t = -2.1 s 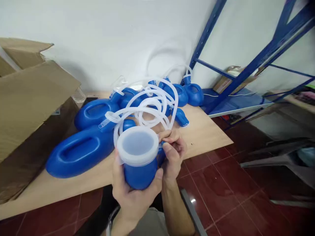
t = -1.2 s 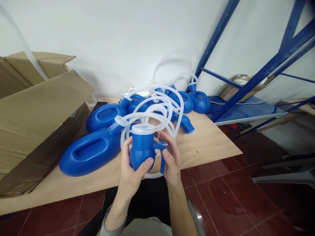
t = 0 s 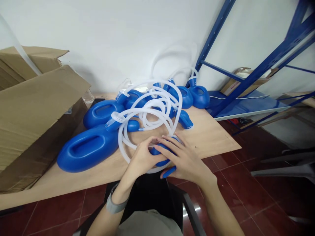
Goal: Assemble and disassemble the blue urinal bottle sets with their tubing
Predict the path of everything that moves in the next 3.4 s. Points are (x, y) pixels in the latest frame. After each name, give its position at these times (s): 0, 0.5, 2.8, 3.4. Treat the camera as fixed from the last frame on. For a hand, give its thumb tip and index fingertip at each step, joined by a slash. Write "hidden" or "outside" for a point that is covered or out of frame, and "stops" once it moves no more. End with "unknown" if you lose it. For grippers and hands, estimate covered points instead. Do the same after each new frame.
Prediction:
blue urinal cup with handle and clear lid: (163, 153) (183, 136) (204, 120) (195, 122)
left hand: (167, 155)/(163, 141) (134, 155)/(131, 142) (135, 144)/(136, 138) (132, 140)/(134, 135)
right hand: (160, 170)/(151, 148) (180, 142)/(183, 128) (215, 117)/(199, 106) (209, 117)/(192, 113)

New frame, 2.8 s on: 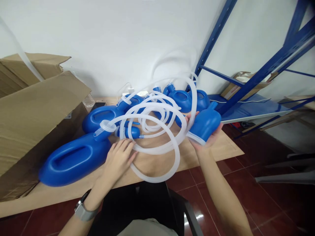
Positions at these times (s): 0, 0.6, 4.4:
blue urinal cup with handle and clear lid: (205, 125) (196, 127) (268, 128)
long translucent white tube: (153, 136) (153, 138) (163, 124)
left hand: (135, 149)/(135, 143) (131, 145)/(134, 140) (145, 122)/(142, 118)
right hand: (217, 122)/(199, 111) (210, 122)/(192, 118) (244, 137)/(215, 100)

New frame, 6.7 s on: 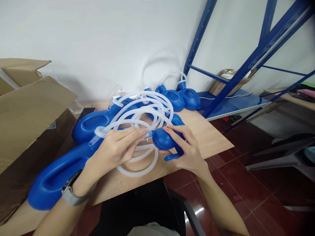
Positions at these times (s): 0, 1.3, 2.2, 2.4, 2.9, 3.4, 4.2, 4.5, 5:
blue urinal cup with handle and clear lid: (165, 139) (168, 144) (174, 149) (177, 151) (180, 152) (176, 146) (170, 148) (173, 148) (174, 149)
long translucent white tube: (140, 146) (142, 152) (141, 154) (142, 156) (143, 190) (143, 180) (138, 177) (139, 177) (140, 181)
large blue urinal bottle: (60, 176) (60, 176) (60, 176) (60, 176) (66, 170) (64, 167) stops
left hand: (141, 137)/(150, 133) (135, 138)/(144, 132) (138, 141)/(146, 136) (140, 145)/(147, 142) (148, 156)/(154, 152) (146, 142)/(152, 139) (149, 133)/(150, 132) (142, 134)/(147, 133) (144, 141)/(149, 137)
right hand: (159, 148)/(162, 126) (163, 151)/(162, 130) (174, 159)/(173, 137) (176, 155)/(172, 137) (181, 142)/(171, 136) (175, 140)/(170, 134) (170, 161)/(166, 155) (184, 181)/(188, 136) (179, 149)/(175, 138)

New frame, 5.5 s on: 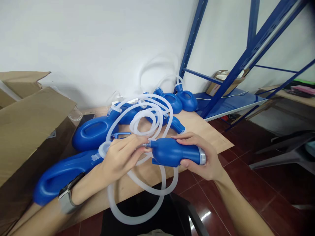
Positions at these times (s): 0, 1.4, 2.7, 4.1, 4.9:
blue urinal cup with handle and clear lid: (175, 152) (180, 149) (185, 159) (187, 161) (185, 156)
long translucent white tube: (141, 184) (145, 176) (144, 190) (139, 201) (144, 193)
left hand: (144, 146)/(149, 143) (152, 145)/(154, 143) (154, 151)/(148, 151) (158, 155)/(149, 157) (161, 141)/(157, 154)
right hand: (178, 161)/(176, 144) (187, 152)/(182, 139) (193, 155)/(185, 146) (197, 160)/(187, 148) (187, 166)/(183, 148)

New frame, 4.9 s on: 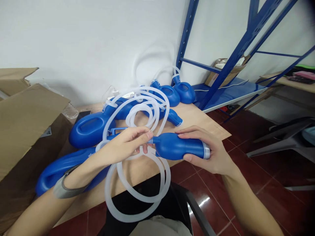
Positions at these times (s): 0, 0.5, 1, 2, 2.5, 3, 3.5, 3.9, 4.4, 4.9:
blue urinal cup with handle and clear lid: (179, 147) (179, 148) (183, 147) (189, 155) (189, 166) (190, 154) (191, 161) (192, 164) (192, 169) (195, 163)
long translucent white tube: (138, 184) (139, 183) (139, 184) (137, 190) (134, 199) (136, 189) (135, 194) (133, 197) (130, 206) (137, 207)
left hand: (155, 133)/(152, 146) (154, 130)/(151, 139) (146, 131)/(149, 132) (154, 150)/(152, 146) (163, 156)/(151, 158) (156, 150)/(148, 140) (159, 153)/(146, 150) (163, 157)/(146, 155) (167, 157)/(154, 164) (170, 156)/(152, 157)
right hand: (181, 156)/(177, 139) (179, 157)/(176, 140) (184, 153)/(182, 138) (190, 159)/(187, 145) (191, 171)/(187, 153) (192, 157)/(189, 143) (194, 165)/(188, 147) (195, 175)/(191, 154) (197, 179)/(192, 166) (197, 173)/(196, 158)

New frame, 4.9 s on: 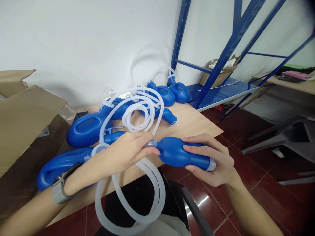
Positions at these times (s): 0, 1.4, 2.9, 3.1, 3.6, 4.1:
blue urinal cup with handle and clear lid: (183, 153) (183, 149) (178, 148) (173, 144) (167, 136) (169, 138)
long translucent white tube: (130, 193) (131, 189) (129, 191) (129, 193) (136, 178) (136, 176)
left hand: (160, 148)/(146, 151) (147, 138)/(152, 134) (149, 140)/(145, 134) (151, 136)/(145, 131) (154, 129)/(147, 127) (152, 134)/(150, 130)
right hand: (186, 163)/(182, 148) (186, 159)/(183, 143) (179, 156)/(175, 141) (174, 150)/(171, 136) (168, 142)/(165, 130) (170, 146)/(167, 134)

